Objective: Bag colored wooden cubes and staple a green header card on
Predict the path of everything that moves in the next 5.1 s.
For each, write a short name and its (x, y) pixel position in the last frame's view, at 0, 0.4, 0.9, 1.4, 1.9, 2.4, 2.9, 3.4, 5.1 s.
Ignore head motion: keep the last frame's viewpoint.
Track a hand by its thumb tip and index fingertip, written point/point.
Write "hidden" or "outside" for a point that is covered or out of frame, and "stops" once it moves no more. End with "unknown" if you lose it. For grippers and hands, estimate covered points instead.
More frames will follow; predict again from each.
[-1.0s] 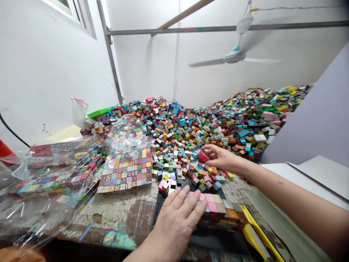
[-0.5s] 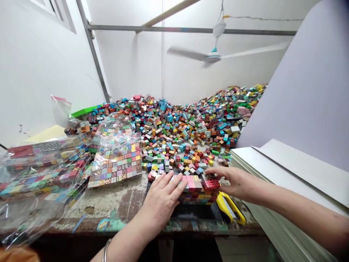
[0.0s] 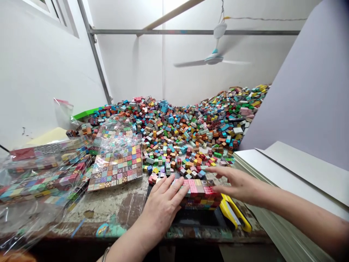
yellow stapler: (235, 214) (235, 214) (235, 214) (235, 214) (235, 214) (235, 214) (227, 206) (262, 244) hidden
gray patterned cubes: hidden hidden (191, 152) (212, 179) (211, 183) hidden hidden hidden hidden
left hand: (179, 201)/(189, 186) (180, 198)/(188, 185) (179, 198)/(188, 184) (180, 197)/(190, 185) (185, 204)/(191, 186) (226, 202)/(216, 169) (220, 194)/(218, 177) (220, 197)/(222, 178) (218, 204)/(224, 177)
right hand: (214, 185)/(204, 169) (195, 163)/(193, 160) (192, 155)/(190, 152) (217, 179)/(214, 177) (227, 188)/(216, 173) (252, 238)/(232, 214) (231, 218)/(235, 198) (286, 261)/(262, 237) outside

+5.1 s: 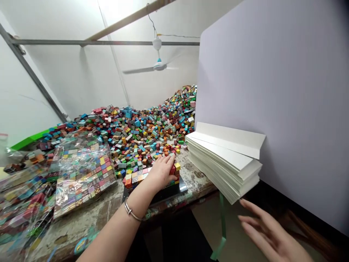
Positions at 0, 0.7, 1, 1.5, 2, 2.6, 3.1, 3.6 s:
left hand: (176, 175)/(176, 155) (135, 187)/(124, 175) (134, 192)/(121, 176) (145, 189)/(136, 159) (152, 186)/(148, 172) (154, 187)/(150, 163) (154, 184)/(151, 163) (154, 183)/(150, 159)
right hand: (245, 224)/(242, 202) (174, 174)/(178, 162) (175, 176)/(179, 162) (161, 179)/(160, 160) (158, 177)/(153, 170) (161, 161)/(166, 150) (167, 163)/(170, 153) (204, 244)/(195, 236)

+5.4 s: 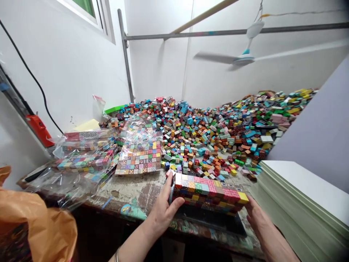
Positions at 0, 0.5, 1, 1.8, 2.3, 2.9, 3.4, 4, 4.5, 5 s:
stacked block of colored cubes: (209, 194) (209, 193) (207, 194) (207, 194) (202, 192) (201, 189) (198, 189) stops
left hand: (182, 197)/(172, 172) (184, 187)/(178, 168) (159, 198)/(157, 180) (177, 210)/(169, 183) (239, 222)/(239, 173) (243, 210)/(237, 179) (244, 213)/(241, 182) (246, 212)/(243, 186) (239, 209)/(246, 187) (233, 215)/(247, 178)

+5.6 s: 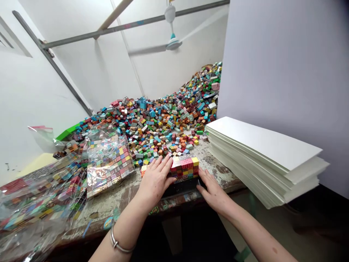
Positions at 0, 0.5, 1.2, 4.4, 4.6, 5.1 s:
stacked block of colored cubes: (171, 170) (171, 171) (172, 171) (179, 174) stops
left hand: (173, 178)/(173, 160) (171, 177)/(174, 159) (169, 178)/(173, 160) (125, 197)/(126, 192) stops
right hand: (199, 184)/(196, 169) (199, 183)/(197, 166) (199, 178)/(199, 162) unknown

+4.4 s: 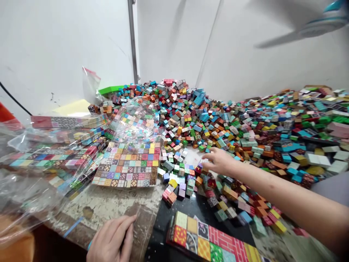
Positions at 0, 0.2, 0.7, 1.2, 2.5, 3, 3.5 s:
blue and green cube cluster: hidden hidden hidden (179, 172) (207, 181) (194, 228) (187, 240)
left hand: (131, 229)/(135, 218) (130, 230)/(135, 219) (129, 228)/(135, 217) (128, 230)/(135, 218) (129, 232)/(134, 219) outside/(164, 227) outside/(185, 214)

